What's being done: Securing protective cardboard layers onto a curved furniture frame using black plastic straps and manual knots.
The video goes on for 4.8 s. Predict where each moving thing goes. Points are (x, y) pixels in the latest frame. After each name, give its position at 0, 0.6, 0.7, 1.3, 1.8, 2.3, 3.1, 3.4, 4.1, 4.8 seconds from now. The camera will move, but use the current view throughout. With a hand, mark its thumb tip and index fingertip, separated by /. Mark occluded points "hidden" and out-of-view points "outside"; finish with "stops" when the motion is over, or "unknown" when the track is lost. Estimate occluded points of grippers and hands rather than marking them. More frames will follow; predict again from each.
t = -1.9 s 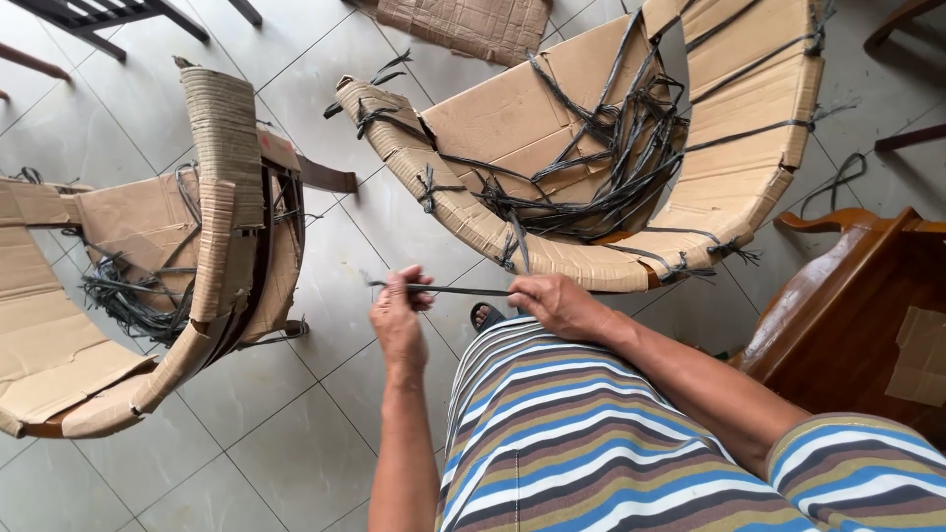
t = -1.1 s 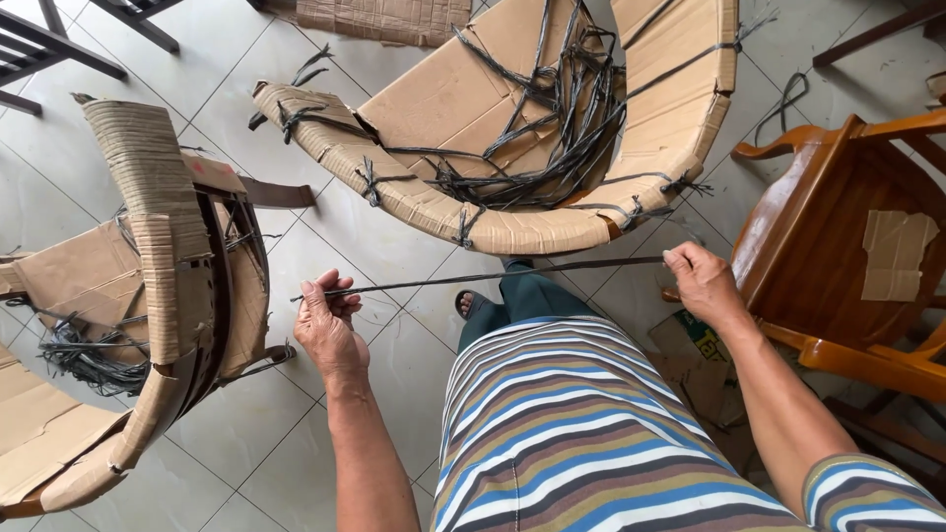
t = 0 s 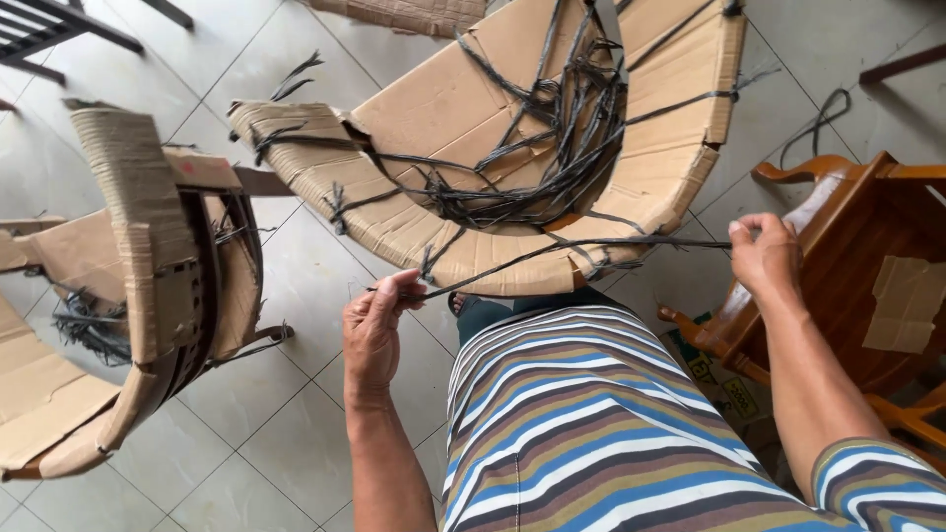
black plastic strap: (554, 247) (493, 271) (491, 273) (702, 295) (787, 253) (692, 233) (581, 209) (606, 188) (696, 193) (691, 180)
left hand: (390, 282)/(416, 274) (467, 252)/(492, 249) (429, 248)/(456, 241) (442, 271)/(462, 267) (525, 245)/(530, 242) (594, 201)/(589, 211) (577, 173)/(579, 176) (584, 140)/(591, 152) (692, 198)/(687, 197) (694, 184)/(675, 199)
right hand: (736, 226)/(738, 230) (509, 290)/(494, 267) (520, 276)/(503, 273) (753, 242)/(746, 245) (790, 278)/(786, 273) (671, 221)/(665, 228) (621, 255)/(623, 261) (672, 238)/(666, 244) (699, 205)/(701, 209) (706, 190)/(712, 176)

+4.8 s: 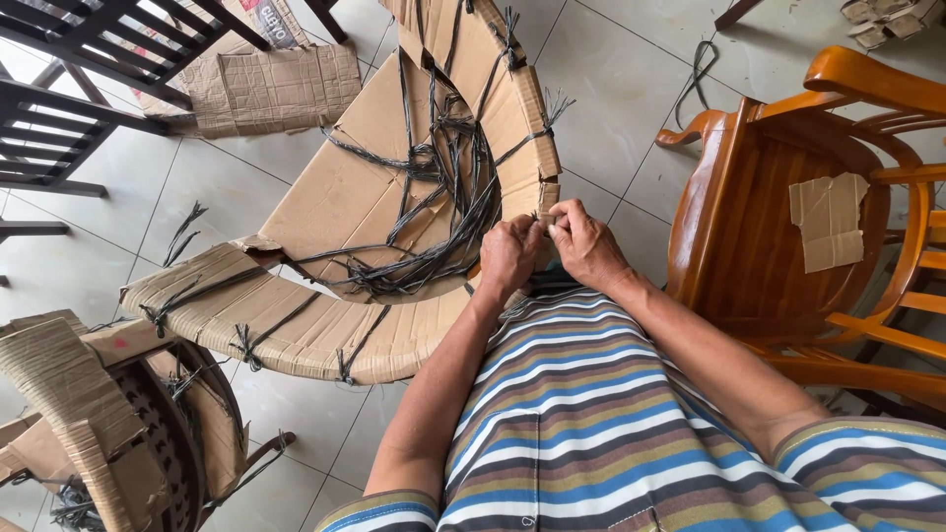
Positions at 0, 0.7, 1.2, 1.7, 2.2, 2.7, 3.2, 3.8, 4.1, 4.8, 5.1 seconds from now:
left hand: (545, 224)/(540, 238) (525, 216)/(522, 215) (535, 239)/(525, 246) (550, 225)/(551, 238) (553, 232)/(548, 228) (550, 228)/(545, 229) (537, 216)/(534, 211) (541, 233)/(528, 198) (542, 234)/(534, 198) (536, 233)/(531, 233) (544, 237)/(539, 235)
right hand: (553, 228)/(554, 214) (545, 238)/(542, 238) (564, 221)/(561, 224) (590, 227)/(590, 238) (577, 191)/(567, 193) (552, 218)/(547, 222) (548, 221)/(551, 221) (545, 218)/(543, 216) (549, 224)/(546, 223) (547, 229)/(546, 234) (547, 226)/(545, 232)

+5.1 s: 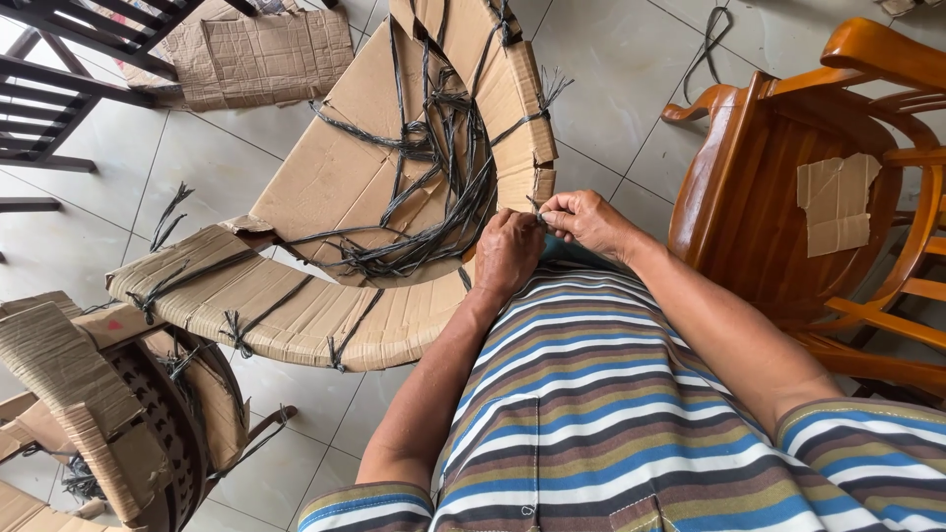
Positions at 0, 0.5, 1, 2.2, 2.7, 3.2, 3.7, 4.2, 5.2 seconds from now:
right hand: (543, 216)/(542, 221) (543, 215)/(543, 217) (555, 204)/(557, 212) (595, 238)/(597, 238) (611, 247)/(615, 246) (600, 244)/(602, 245) (635, 156)/(634, 162) (485, 119)/(480, 116) (461, 230)/(465, 227)

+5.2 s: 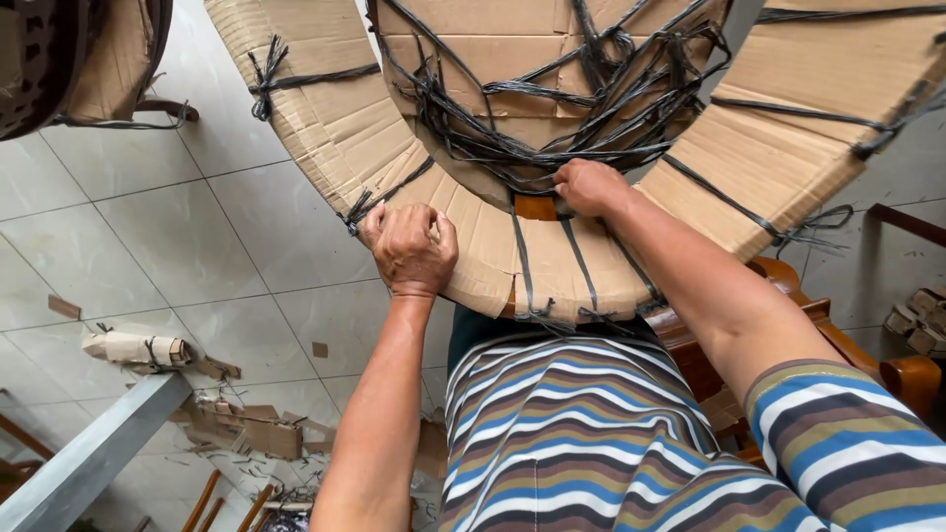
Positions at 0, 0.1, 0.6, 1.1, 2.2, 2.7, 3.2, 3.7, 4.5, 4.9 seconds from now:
black plastic strap: hidden hidden (508, 157) (489, 147) (606, 334) (684, 349) (858, 337) (749, 359) (689, 255) (616, 176)
left hand: (436, 214)/(432, 225) (436, 214)/(431, 223) (433, 212)/(428, 217) (430, 212)/(426, 219) (479, 303)/(464, 317) (490, 270)/(490, 304) (745, 381)/(733, 365) (700, 315)/(677, 313) (593, 242)/(588, 239) (612, 198)/(600, 195)
right hand: (556, 187)/(556, 183) (538, 194)/(538, 189) (502, 183)/(497, 180) (488, 171)/(481, 163) (663, 343)/(654, 330) (806, 361)/(794, 357) (863, 345)/(885, 309) (812, 396)/(788, 397) (700, 249)/(696, 248) (678, 238)/(676, 239)

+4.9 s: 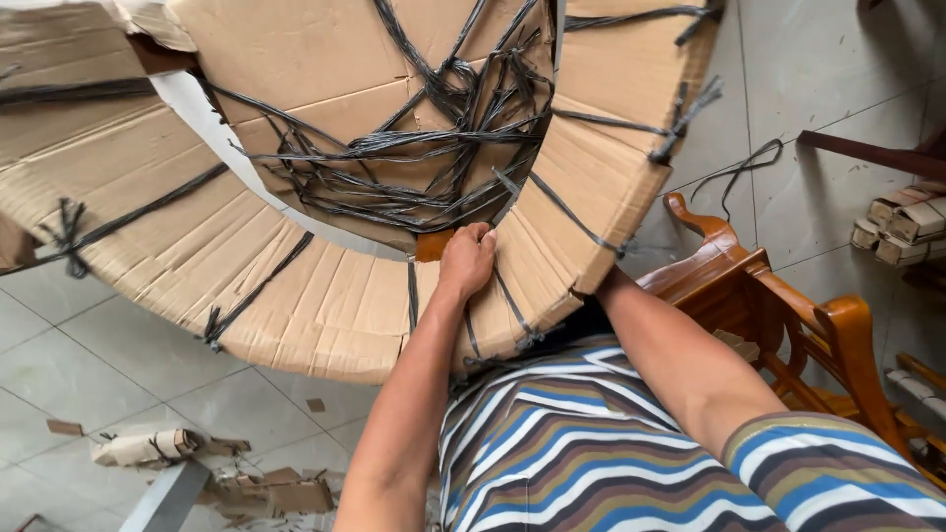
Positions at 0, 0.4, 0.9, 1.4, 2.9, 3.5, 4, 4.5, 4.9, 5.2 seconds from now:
black plastic strap: (506, 199) (504, 197) (477, 223) (618, 294) (619, 258) (627, 282) (619, 294) (608, 304) (615, 304) (607, 296)
left hand: (491, 232)/(487, 228) (515, 198)/(522, 205) (460, 198)/(477, 205) (503, 240)/(510, 249) (430, 172)/(439, 177) (434, 201)/(448, 209) (438, 212)/(450, 221) (592, 283)/(589, 275) (614, 304)/(600, 302) (611, 296)/(590, 306)
right hand: (589, 238)/(591, 238) (577, 259)/(578, 259) (589, 260)/(585, 257) (650, 300)/(634, 313) (658, 282)/(645, 289) (678, 301)/(665, 308) (664, 308)/(651, 317) (644, 329)/(633, 329) (628, 318)/(622, 329) (632, 324)/(626, 307)

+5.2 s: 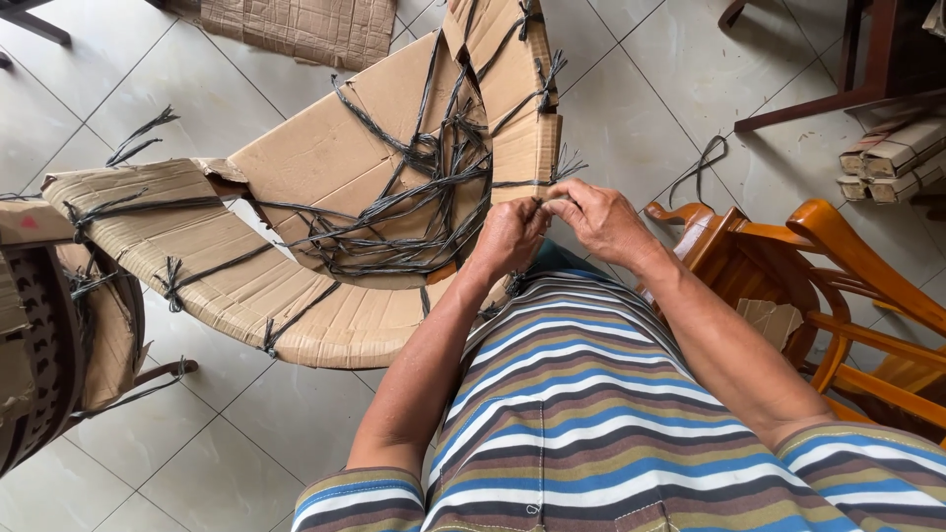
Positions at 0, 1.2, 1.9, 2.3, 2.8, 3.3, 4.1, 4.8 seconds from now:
black plastic strap: (542, 202) (531, 211) (527, 213) (535, 211) (550, 215) (556, 209) (532, 197) (538, 195)
left hand: (551, 208)/(545, 230) (535, 194)/(530, 222) (523, 191)/(520, 183) (534, 221)/(527, 224) (532, 208)/(530, 223) (553, 212)/(550, 207) (551, 201)/(550, 212) (542, 199)/(542, 208)
right hand: (557, 202)/(553, 198) (541, 220)/(540, 195) (539, 218)/(534, 220) (541, 209)/(537, 212) (591, 220)/(589, 229) (582, 209)/(584, 225) (551, 198)/(540, 198) (574, 187)/(568, 188)

